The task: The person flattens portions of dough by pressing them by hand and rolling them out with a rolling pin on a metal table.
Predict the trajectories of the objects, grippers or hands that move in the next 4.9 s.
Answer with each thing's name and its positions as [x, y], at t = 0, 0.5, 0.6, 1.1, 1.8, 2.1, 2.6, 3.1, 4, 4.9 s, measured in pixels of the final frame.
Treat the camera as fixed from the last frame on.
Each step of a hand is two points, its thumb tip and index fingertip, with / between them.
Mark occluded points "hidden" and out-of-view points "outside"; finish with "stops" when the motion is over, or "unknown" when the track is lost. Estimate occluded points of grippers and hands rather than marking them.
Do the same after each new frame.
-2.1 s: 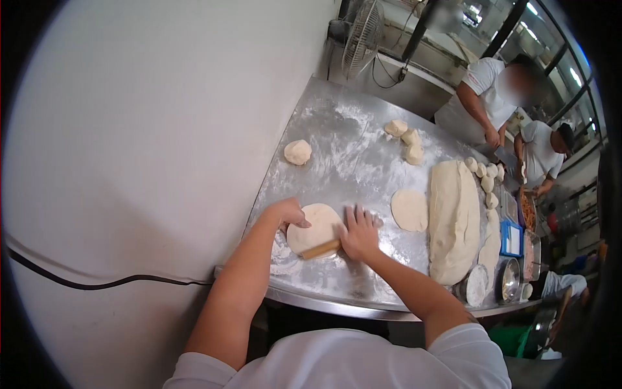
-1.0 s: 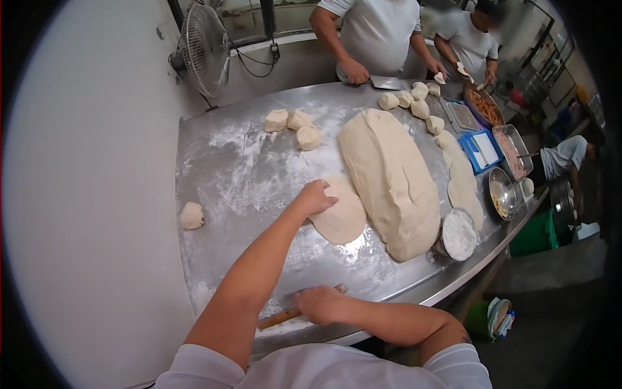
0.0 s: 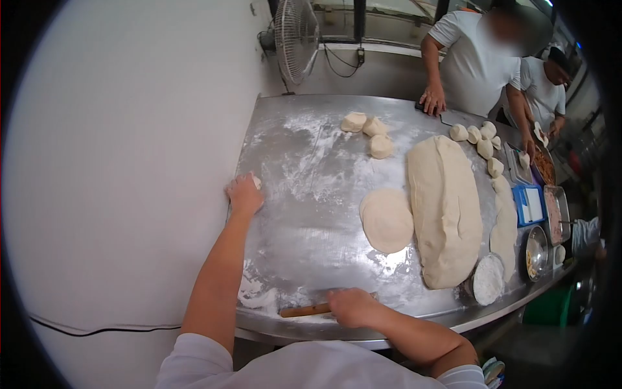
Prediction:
dough portion: [381, 147] [383, 145] [381, 144] [321, 259] [317, 266] [317, 266] [317, 266] [317, 266] [317, 264] [248, 269]
dough ball: [354, 122] [354, 122] [354, 122] [354, 122] [362, 124] [360, 134] [275, 189] [244, 222] [232, 231] [232, 231]
dough ball: [375, 127] [375, 127] [375, 127] [375, 127] [379, 130] [377, 134] [297, 183] [245, 210] stops
left hand: [268, 192]/[254, 173] [393, 158]/[386, 136] [391, 156]/[385, 137] [323, 271]/[323, 245] [373, 144]/[375, 118] [374, 145]/[372, 128] [298, 196]/[287, 179] [249, 229]/[235, 211] [317, 265]/[315, 243] [249, 284]/[250, 263]

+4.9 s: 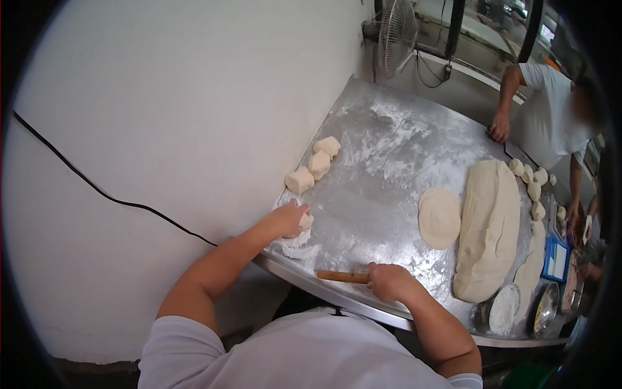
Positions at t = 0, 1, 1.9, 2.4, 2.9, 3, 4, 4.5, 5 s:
wooden rolling pin: [363, 278] [369, 276] [365, 275] [371, 267] [361, 250] [359, 247] [356, 224] [365, 238] [359, 232]
dough portion: [300, 221] [348, 225] [349, 223] [356, 222] [340, 230] [338, 233] [339, 224] [341, 220] [339, 211]
left hand: [298, 234]/[306, 215] [386, 225]/[384, 193] [357, 203]/[355, 183] [385, 209]/[380, 187] [341, 231]/[343, 219] [339, 234]/[341, 223] [339, 219]/[330, 214] [337, 218]/[331, 215] [336, 199]/[327, 202]
right hand: [372, 284]/[374, 275] [378, 283]/[380, 273] [373, 282]/[377, 274] [383, 274]/[381, 268] [370, 255]/[370, 240] [365, 252]/[367, 234] [353, 201]/[362, 184] [367, 233]/[371, 214] [357, 222]/[362, 205]

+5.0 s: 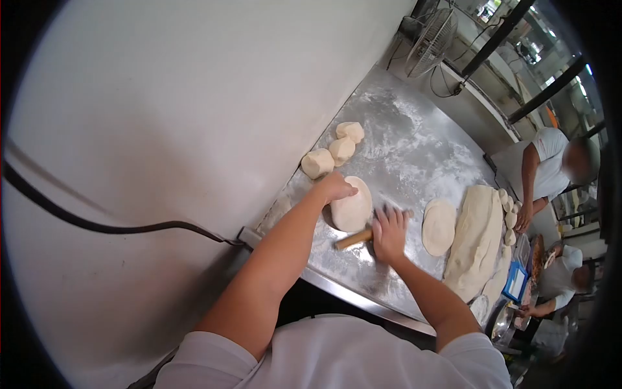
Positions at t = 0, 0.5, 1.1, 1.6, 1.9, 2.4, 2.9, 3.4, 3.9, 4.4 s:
wooden rolling pin: [374, 231] [366, 201] [365, 201] [373, 228] [366, 202] [382, 243] [382, 250] [369, 226] [386, 248] [377, 230]
dough portion: [351, 204] [349, 204] [349, 207] [349, 213] [348, 206] [353, 222] [349, 230] [346, 232] [354, 228] [351, 224]
left hand: [356, 193]/[342, 193] [353, 198]/[336, 190] [352, 202]/[336, 193] [351, 216]/[338, 204] [351, 203]/[337, 194] [355, 224]/[345, 214] [356, 231]/[343, 216] [355, 226]/[343, 214] [360, 226]/[348, 213] [359, 211]/[349, 204]
right hand: [375, 221]/[381, 204] [362, 166]/[375, 154] [361, 164]/[376, 153] [372, 215]/[380, 197] [360, 171]/[376, 154] [384, 249]/[387, 231] [384, 257]/[389, 240] [360, 202]/[369, 180] [389, 247]/[389, 229] [377, 210]/[382, 194]

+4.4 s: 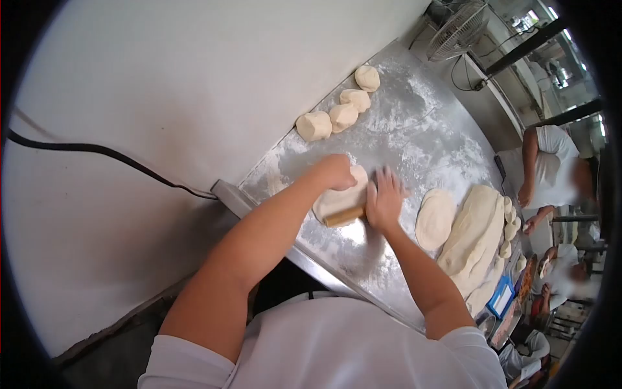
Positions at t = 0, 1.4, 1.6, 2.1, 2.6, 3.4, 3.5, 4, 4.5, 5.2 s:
wooden rolling pin: [367, 208] [365, 192] [373, 224] [364, 185] [372, 216] [364, 178] [363, 169] [371, 234] [366, 185] [363, 173]
dough portion: [341, 196] [339, 190] [338, 193] [336, 183] [343, 198] [339, 183] [339, 181] [347, 195] [342, 183] [342, 176]
left hand: [351, 184]/[342, 176] [343, 179]/[329, 171] [343, 180]/[329, 170] [344, 173]/[332, 162] [348, 197]/[337, 188] [346, 161]/[330, 155] [346, 158]/[332, 153] [352, 188]/[343, 180] [346, 162]/[334, 156] [348, 142]/[333, 148]
right hand: [371, 187]/[379, 170] [368, 163]/[380, 146] [375, 221]/[385, 198] [367, 155]/[384, 142] [377, 205]/[388, 186] [366, 151]/[387, 136] [366, 131]/[390, 120] [373, 239]/[383, 219] [373, 159]/[397, 143] [367, 156]/[388, 139]

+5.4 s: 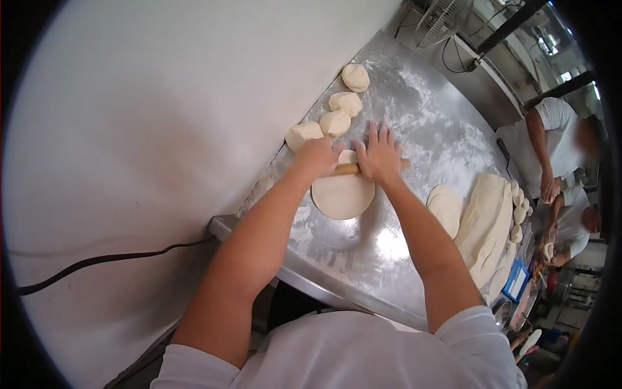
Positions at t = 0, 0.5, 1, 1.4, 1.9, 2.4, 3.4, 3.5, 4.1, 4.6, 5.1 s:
wooden rolling pin: [362, 167] [371, 219] [389, 277] [389, 277] [378, 266] [373, 220] [367, 231] [369, 243] [364, 198] [360, 177] [372, 229]
dough portion: [343, 186] [345, 191] [341, 202] [343, 206] [355, 205] [346, 206] [340, 197] [342, 202] [338, 195] [338, 191] [348, 198]
left hand: [343, 147]/[326, 158] [350, 180]/[341, 168] [350, 196]/[345, 181] [351, 200]/[344, 184] [358, 199]/[353, 191] [346, 204]/[338, 192] [344, 183]/[333, 177] [348, 190]/[338, 186] [335, 172]/[324, 166] [334, 161]/[322, 159] [347, 181]/[341, 170]
right hand: [359, 145]/[376, 126] [375, 243]/[389, 217] [457, 233]/[436, 250] [447, 234]/[439, 262] [388, 256]/[399, 237] [371, 177]/[391, 157] [368, 224]/[377, 205] [371, 243]/[380, 221] [364, 177]/[384, 155] [356, 153]/[371, 131] [378, 239]/[389, 218]

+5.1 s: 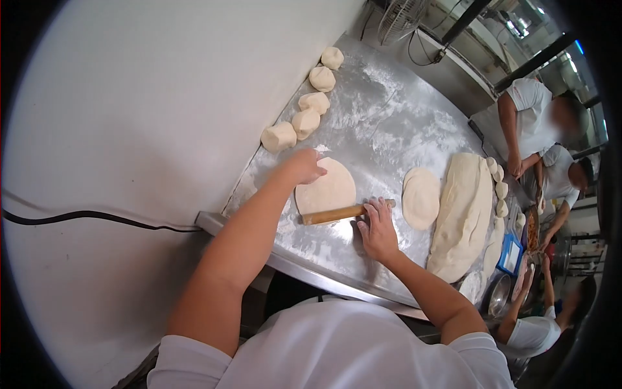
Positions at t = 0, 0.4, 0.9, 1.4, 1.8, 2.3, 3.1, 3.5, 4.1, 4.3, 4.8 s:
wooden rolling pin: [349, 211] [337, 167] [346, 215] [355, 232] [343, 191] [334, 159] [338, 264] [355, 264] [353, 261] stops
dough portion: [326, 189] [322, 185] [326, 191] [326, 185] [317, 181] [316, 173] [355, 211] [419, 216] stops
dough ball: [279, 137] [279, 137] [279, 137] [279, 137] [279, 137] [279, 137] [279, 137] [279, 137] [279, 137] [279, 137] [282, 168]
left hand: [322, 172]/[316, 164] [306, 158]/[302, 160] [329, 178]/[324, 162] [321, 177]/[317, 173] [308, 170]/[295, 166] [301, 153]/[292, 154] [368, 198]/[365, 196] [430, 210]/[430, 198] [413, 174]/[408, 160] [336, 146]/[326, 124] [300, 176]/[275, 151]
right hand: [359, 224]/[366, 202] [332, 135]/[348, 114] [350, 229]/[356, 208] [357, 238]/[361, 215] [337, 164]/[354, 143] [323, 124]/[343, 107] [343, 274]/[347, 267] [360, 272]/[357, 267] [360, 271]/[359, 264] [356, 269]/[361, 261] [355, 269]/[362, 259]

